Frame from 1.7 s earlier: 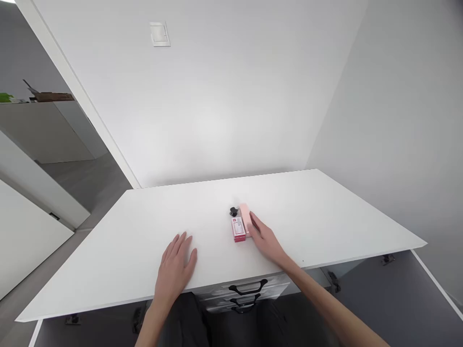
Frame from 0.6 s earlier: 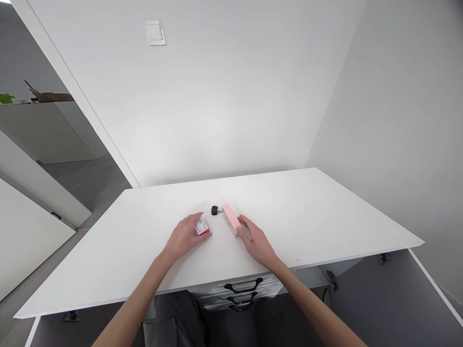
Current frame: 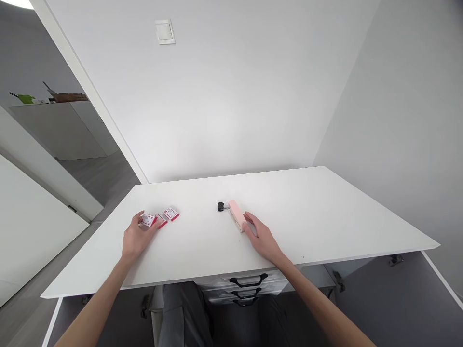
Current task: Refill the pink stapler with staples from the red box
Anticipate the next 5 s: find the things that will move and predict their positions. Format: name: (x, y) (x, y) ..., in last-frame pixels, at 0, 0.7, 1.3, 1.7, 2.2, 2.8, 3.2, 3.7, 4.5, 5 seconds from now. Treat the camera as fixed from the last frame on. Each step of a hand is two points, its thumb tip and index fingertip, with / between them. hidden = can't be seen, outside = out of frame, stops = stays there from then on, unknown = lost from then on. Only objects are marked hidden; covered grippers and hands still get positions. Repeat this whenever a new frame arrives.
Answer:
pink stapler: (237, 215) (237, 216) (238, 214) (238, 215) (238, 214) (239, 214) (243, 223) (243, 224) (249, 224) (249, 225)
small black clip: (221, 206) (221, 206) (219, 199) (188, 200) (181, 204) (179, 207) stops
left hand: (161, 220)/(143, 213) (173, 224)/(163, 207) (217, 200)/(219, 200) (187, 200)/(187, 196) (183, 203)/(179, 204) (230, 218)/(236, 212) (239, 227)/(241, 224) (242, 228)/(242, 228) (251, 235)/(250, 231) (250, 234)/(248, 234)
right hand: (245, 224)/(244, 213) (244, 225)/(243, 214) (244, 224)/(243, 213) (244, 224)/(243, 213) (245, 224)/(242, 214) (251, 224)/(246, 211) (243, 228)/(245, 221) (245, 226)/(245, 224) (251, 221)/(249, 221) (250, 221)/(249, 220)

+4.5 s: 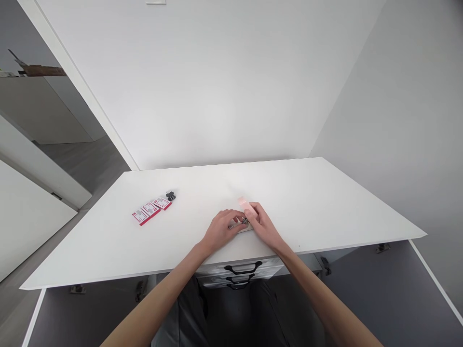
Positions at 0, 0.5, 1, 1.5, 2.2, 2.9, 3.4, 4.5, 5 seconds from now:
red and white staple box: (141, 216) (141, 216) (141, 216) (141, 216) (141, 216) (136, 219) (185, 233) (218, 234) (215, 226)
left hand: (246, 225)/(245, 221) (245, 224)/(243, 224) (238, 215)/(236, 216) (223, 223)/(220, 221) (223, 234)/(221, 233) (145, 223)/(133, 211) (193, 241)/(180, 219) (214, 230)/(212, 225) (205, 220)/(206, 220)
right hand: (247, 211)/(245, 211) (246, 211)/(244, 210) (247, 211)/(245, 211) (245, 216)/(247, 210) (225, 245)/(224, 238) (215, 249)/(215, 251) (218, 248)/(218, 248) (225, 241)/(224, 243) (231, 233)/(227, 233)

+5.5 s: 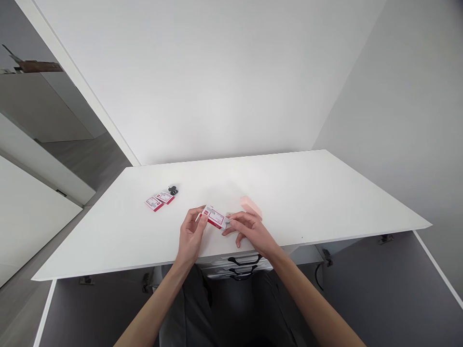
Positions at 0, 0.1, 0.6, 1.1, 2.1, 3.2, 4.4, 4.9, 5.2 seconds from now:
red and white staple box: (215, 218) (216, 217) (217, 216) (214, 218) (217, 218) (216, 219) (221, 221) (147, 212) (143, 214)
left hand: (205, 215)/(206, 213) (207, 217)/(208, 214) (208, 216)/(205, 209) (206, 216)/(203, 210) (208, 215)/(208, 210) (208, 216)/(210, 207) (218, 221)/(219, 206) (143, 209)/(141, 207) (137, 212)/(132, 209)
right hand: (231, 221)/(228, 224) (230, 223)/(228, 226) (234, 221)/(229, 224) (235, 222)/(232, 223) (231, 223)/(229, 225) (231, 227)/(225, 218) (228, 228)/(231, 217) (227, 229)/(228, 220) (233, 238)/(229, 234)

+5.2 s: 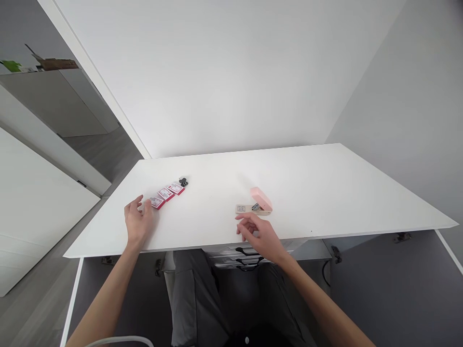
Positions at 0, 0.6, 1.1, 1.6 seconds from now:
pink stapler: (258, 203) (256, 203) (238, 199) (183, 194)
left hand: (150, 200)/(145, 197) (156, 205)/(157, 200) (162, 207)/(165, 204) (169, 216)/(174, 213)
right hand: (240, 227)/(236, 223) (266, 207)/(264, 197) (243, 202)/(242, 196) (202, 205)/(202, 195)

